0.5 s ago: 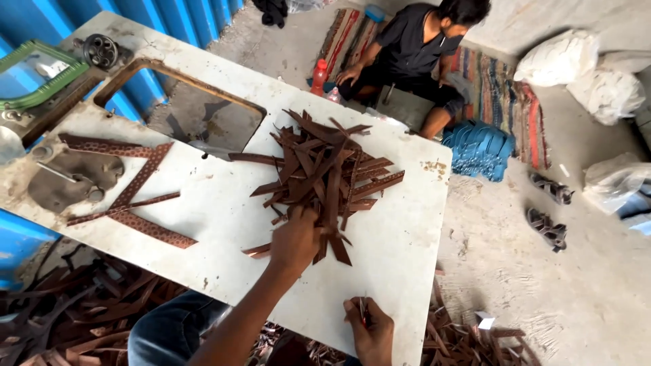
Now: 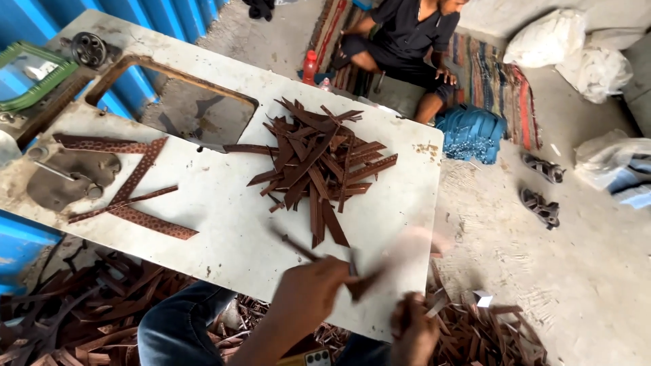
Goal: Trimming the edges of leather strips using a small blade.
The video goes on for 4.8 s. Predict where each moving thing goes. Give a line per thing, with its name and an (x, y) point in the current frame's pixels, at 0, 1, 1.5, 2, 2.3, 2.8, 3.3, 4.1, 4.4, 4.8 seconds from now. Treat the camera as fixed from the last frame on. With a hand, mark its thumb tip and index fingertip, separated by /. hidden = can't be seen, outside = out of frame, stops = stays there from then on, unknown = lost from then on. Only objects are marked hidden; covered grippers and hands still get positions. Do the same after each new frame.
brown leather strap piece: (358, 283) (367, 274) (363, 275) (362, 269) (364, 270) stops
small red-handled snipping blade: (373, 299) (391, 310) (371, 309) (384, 322) (377, 316) stops
left hand: (341, 277)/(344, 271) (355, 314)/(353, 303) (352, 313)/(346, 305) (347, 311)/(350, 306) (345, 313)/(351, 303) (346, 313)/(352, 303) (344, 313)/(349, 306) (343, 312)/(347, 305) (348, 313)/(351, 306) (340, 308)/(344, 302)
right hand: (414, 295)/(401, 299) (370, 317)/(382, 291) (352, 308)/(348, 304) (368, 326)/(385, 335) (367, 322)/(387, 331) stops

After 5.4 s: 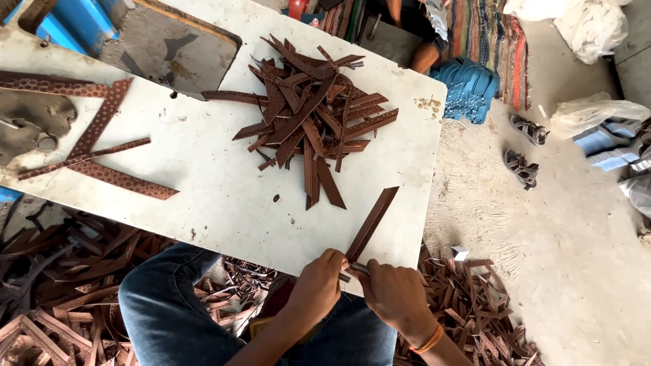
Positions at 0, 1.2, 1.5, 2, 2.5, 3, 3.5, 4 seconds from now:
left hand: (336, 274)/(341, 265) (331, 260)/(330, 265) (327, 271)/(330, 262) (326, 264)/(330, 258) (326, 266)/(330, 261) (327, 278)/(331, 265) (323, 272)/(328, 264) (323, 277)/(329, 265)
right hand: (357, 275)/(376, 285) (352, 275)/(366, 284) (353, 274)/(367, 285) (349, 273)/(365, 282) (351, 272)/(362, 277) (351, 271)/(369, 282) stops

